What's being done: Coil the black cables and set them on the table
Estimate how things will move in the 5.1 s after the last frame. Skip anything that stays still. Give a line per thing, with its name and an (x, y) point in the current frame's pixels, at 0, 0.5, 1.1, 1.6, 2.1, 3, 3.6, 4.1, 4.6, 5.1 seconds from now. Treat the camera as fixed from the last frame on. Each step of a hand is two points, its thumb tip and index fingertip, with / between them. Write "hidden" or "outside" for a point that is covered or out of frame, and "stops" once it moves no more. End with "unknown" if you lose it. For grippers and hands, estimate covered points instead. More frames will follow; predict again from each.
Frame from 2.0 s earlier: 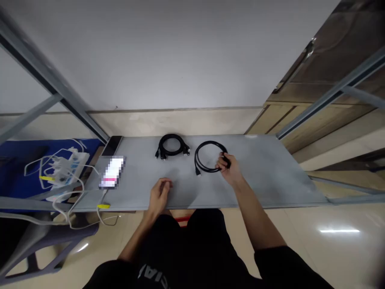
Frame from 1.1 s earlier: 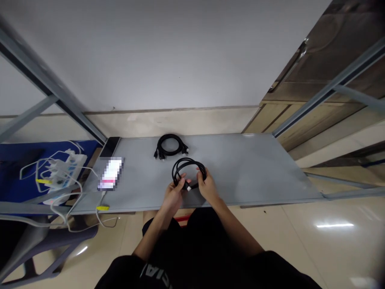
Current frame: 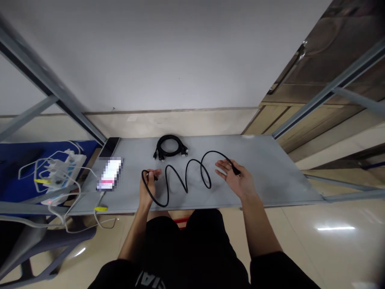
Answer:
black cable: (189, 175) (188, 185) (186, 191) (186, 190) (185, 186) (188, 177) (188, 171) (186, 175) (187, 176) (189, 173)
right hand: (232, 162)/(225, 162) (182, 191)/(180, 186) (192, 180)/(197, 182) (192, 175)/(187, 175) (193, 172)/(193, 174) (196, 165)/(198, 168) (197, 164)/(201, 163) (196, 167)/(195, 168) (197, 162)/(195, 162) (201, 160)/(196, 162)

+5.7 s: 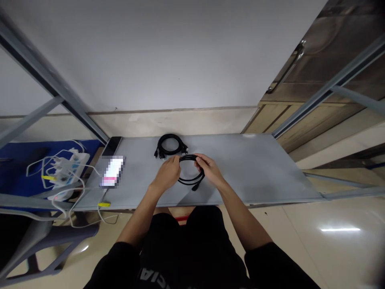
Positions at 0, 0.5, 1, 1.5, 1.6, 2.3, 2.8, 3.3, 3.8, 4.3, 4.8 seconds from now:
black cable: (190, 170) (189, 170) (190, 168) (192, 170) (191, 170) (189, 170) (191, 168) (202, 144) stops
black cable: (170, 144) (170, 144) (170, 144) (170, 144) (170, 144) (170, 144) (170, 144) (170, 144) (169, 145) (171, 140) (175, 168)
left hand: (176, 166)/(182, 161) (183, 160)/(189, 155) (182, 157)/(187, 152) (191, 161)/(198, 157) (190, 163)/(196, 157) (179, 164)/(185, 155) (182, 163)/(186, 156) (183, 203)/(187, 208) (189, 219)/(190, 225) (166, 169)/(167, 168) (177, 172)/(177, 172)
right hand: (196, 158)/(190, 157) (203, 158)/(201, 158) (201, 158)/(197, 159) (197, 157)/(192, 155) (197, 156)/(191, 155) (196, 157)/(191, 153) (196, 156)/(193, 155) (208, 136)/(205, 137) (177, 144)/(181, 143) (179, 135)/(178, 133) (185, 170)/(184, 165)

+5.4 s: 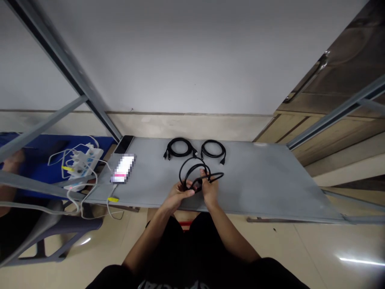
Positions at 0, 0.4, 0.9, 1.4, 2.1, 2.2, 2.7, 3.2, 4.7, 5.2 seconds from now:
black cable: (197, 174) (198, 176) (195, 178) (191, 173) (188, 179) (187, 179) (183, 183) (184, 182) (196, 180) (193, 179)
left hand: (195, 192)/(192, 186) (197, 191)/(193, 186) (178, 177)/(178, 174) (165, 170)/(165, 173) (189, 176)/(188, 177) (191, 178)/(189, 178) (173, 177)/(173, 179) (173, 174)/(177, 171) (187, 173)/(189, 169) (185, 166)/(189, 163)
right hand: (199, 169)/(198, 175) (206, 171)/(204, 174) (216, 171)/(208, 176) (233, 173)/(228, 170) (186, 186)/(186, 179) (187, 185)/(188, 180) (199, 176)/(199, 175) (187, 171)/(183, 166) (201, 161)/(200, 169) (198, 165)/(192, 166)

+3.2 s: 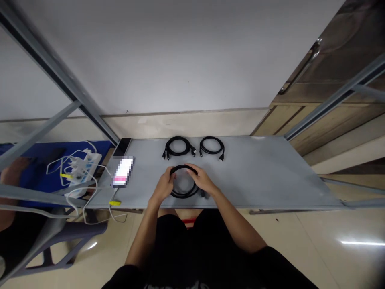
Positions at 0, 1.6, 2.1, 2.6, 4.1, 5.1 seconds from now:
black cable: (185, 181) (196, 178) (193, 178) hidden (214, 146) (214, 146)
black cable: (179, 146) (179, 146) (179, 146) (179, 146) (177, 146) (193, 172)
left hand: (173, 174)/(177, 170) (187, 172)/(189, 168) (185, 165)/(189, 162) (186, 171)/(190, 169) (168, 145)/(167, 140) (187, 176)/(181, 173)
right hand: (186, 170)/(182, 165) (200, 159)/(199, 167) (198, 163)/(192, 164) unknown

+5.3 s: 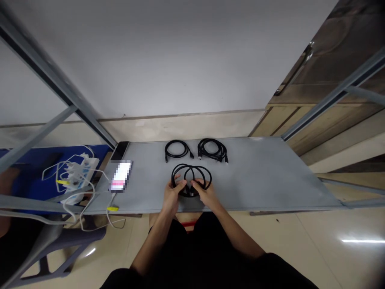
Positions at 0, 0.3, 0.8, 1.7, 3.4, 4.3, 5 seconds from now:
left hand: (187, 181)/(180, 175) (184, 182)/(182, 175) (165, 174)/(166, 168) (182, 174)/(185, 178) (182, 177)/(180, 178) (186, 168)/(192, 164) (183, 169)/(186, 171)
right hand: (190, 181)/(190, 184) (198, 178)/(200, 183) (219, 167)/(216, 172) (195, 184)/(195, 183) (198, 171)/(191, 166) (196, 170)/(202, 172) (198, 174)/(197, 172)

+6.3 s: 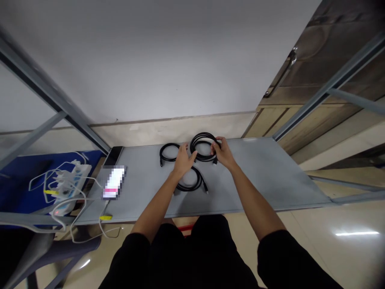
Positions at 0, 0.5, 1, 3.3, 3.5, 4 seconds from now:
black cable: (205, 145) (198, 166) (195, 166) (205, 148) stops
left hand: (195, 152)/(190, 143) (200, 155)/(205, 149) (196, 153)/(203, 151) (206, 145)/(202, 141) (200, 143)/(196, 142) (174, 180)/(173, 171)
right hand: (212, 141)/(213, 140) (203, 156)/(210, 155) (202, 157)/(203, 159) (209, 149)/(209, 143) (211, 144)/(213, 138) (196, 177)/(195, 174)

